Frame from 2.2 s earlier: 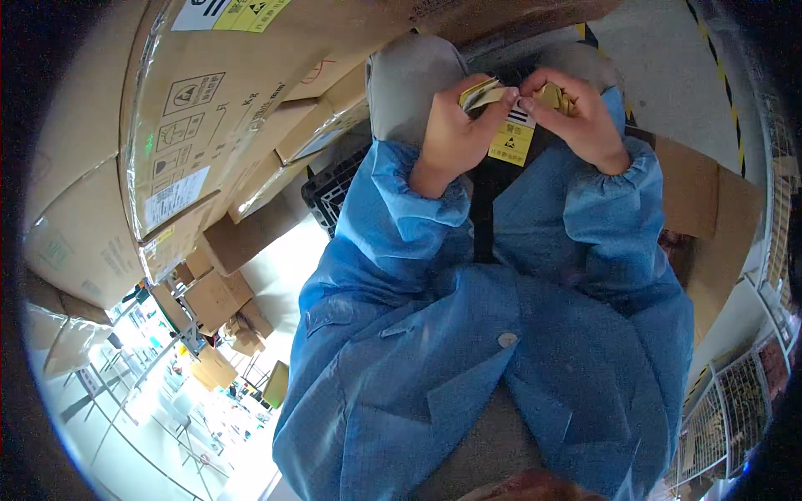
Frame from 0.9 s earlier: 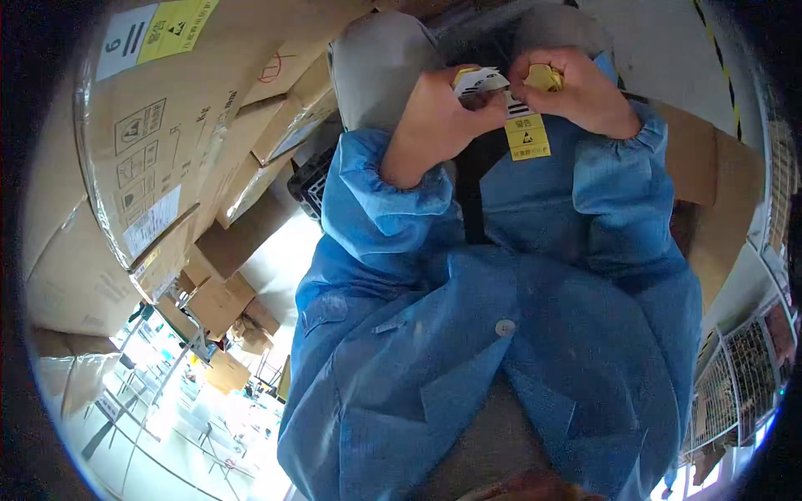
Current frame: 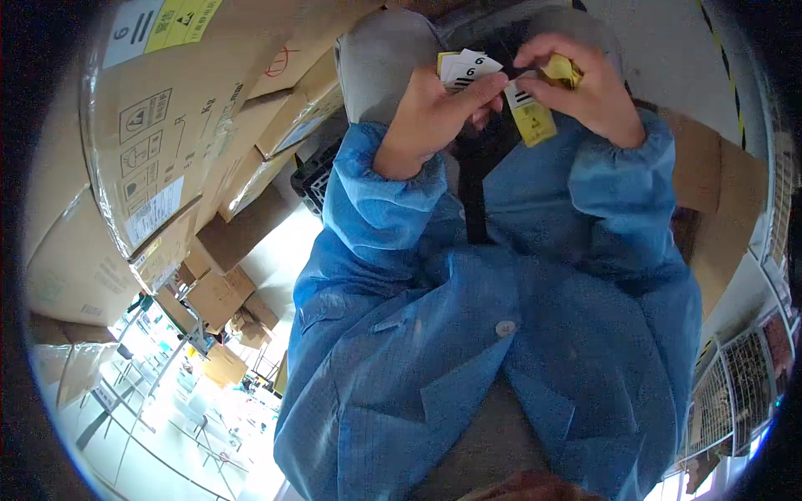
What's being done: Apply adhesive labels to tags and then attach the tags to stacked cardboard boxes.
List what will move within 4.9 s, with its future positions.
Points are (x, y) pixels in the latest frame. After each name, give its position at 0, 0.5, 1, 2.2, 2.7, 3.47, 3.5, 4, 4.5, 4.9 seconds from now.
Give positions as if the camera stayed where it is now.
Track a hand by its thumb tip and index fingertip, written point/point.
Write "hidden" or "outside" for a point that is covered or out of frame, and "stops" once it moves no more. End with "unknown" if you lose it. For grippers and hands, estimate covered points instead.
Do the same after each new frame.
stack of yellow and white labels: (466, 69) (467, 63) hidden (446, 96) (500, 90) (606, 32) (607, 29) outside outside outside
yellow and white warning label: (530, 113) (507, 114) (529, 85) (514, 112) (576, 83) (654, 67) (654, 64) outside outside outside
pale yellow backing sheet: hidden hidden (483, 65) (408, 97) stops
wad of crumpled yellow backing paper: (560, 70) (554, 87) (611, 109) (607, 89) (649, 80) (700, 65) (696, 59) (643, 2) outside outside
left hand: (501, 83)/(500, 93) (498, 73)/(500, 85) (433, 60)/(445, 74) (502, 92)/(490, 86) (548, 77)/(551, 76) (643, 48)/(627, 39) (642, 45)/(625, 36) outside outside outside
right hand: (526, 90)/(522, 75) (518, 93)/(517, 77) (573, 101)/(580, 88) (558, 96)/(575, 78) (624, 63)/(598, 47) (664, 50)/(664, 45) (661, 45)/(662, 41) outside outside outside

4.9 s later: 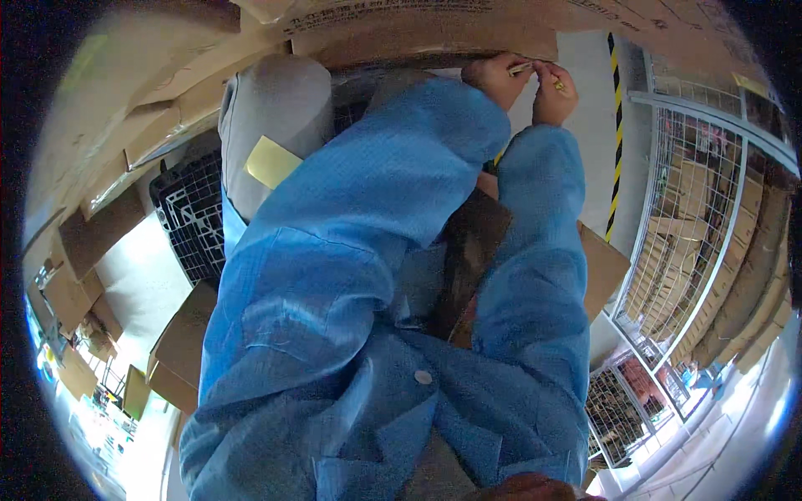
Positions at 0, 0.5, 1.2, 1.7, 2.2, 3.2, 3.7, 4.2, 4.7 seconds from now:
stack of yellow and white labels: (518, 68) (515, 63) hidden hidden hidden (232, 180) (228, 195) stops
yellow and white warning label: (533, 66) (530, 63) (521, 68) (522, 67) (518, 62) (527, 64) (517, 53) (524, 57) hidden
pale yellow backing sheet: (273, 164) (273, 164) (273, 164) (273, 164) (273, 164) (270, 166) (261, 178) stops
wad of crumpled yellow backing paper: (559, 85) (556, 78) (553, 84) (551, 87) (543, 87) hidden hidden hidden hidden
left hand: (533, 68)/(522, 62) (532, 64)/(518, 55) (517, 117)/(504, 112) (507, 186)/(500, 178) (380, 303)/(382, 278) (264, 176)/(232, 167) (252, 179)/(238, 173) stops
right hand: (538, 66)/(541, 66) (536, 60)/(546, 69) (534, 60)/(521, 56) (530, 59)/(521, 58) (521, 63)/(516, 62) (519, 58)/(517, 63) (522, 53)/(521, 62) (538, 53)/(528, 59) (539, 42)/(528, 59)

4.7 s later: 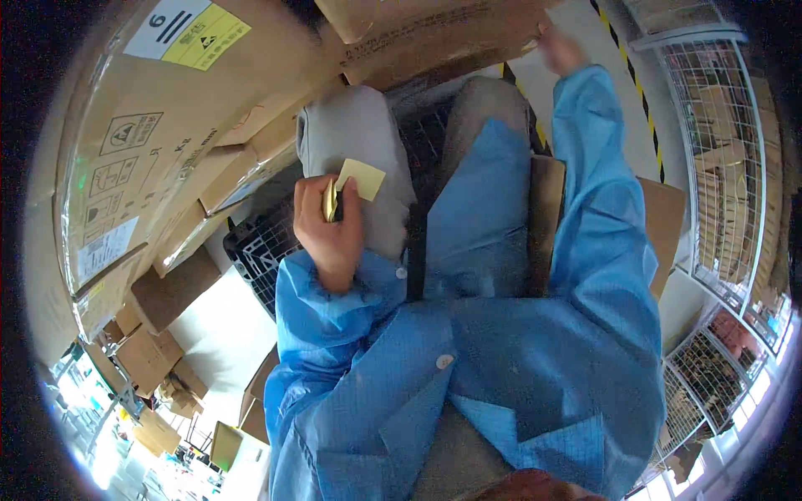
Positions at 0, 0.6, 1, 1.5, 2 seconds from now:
pale yellow backing sheet: (361, 179) (364, 177) (364, 180) (356, 181) (345, 183)
right hand: (539, 24)/(537, 43) (546, 26)/(534, 49) (532, 26)/(533, 47) (541, 43)/(539, 50) (527, 42)/(525, 46)

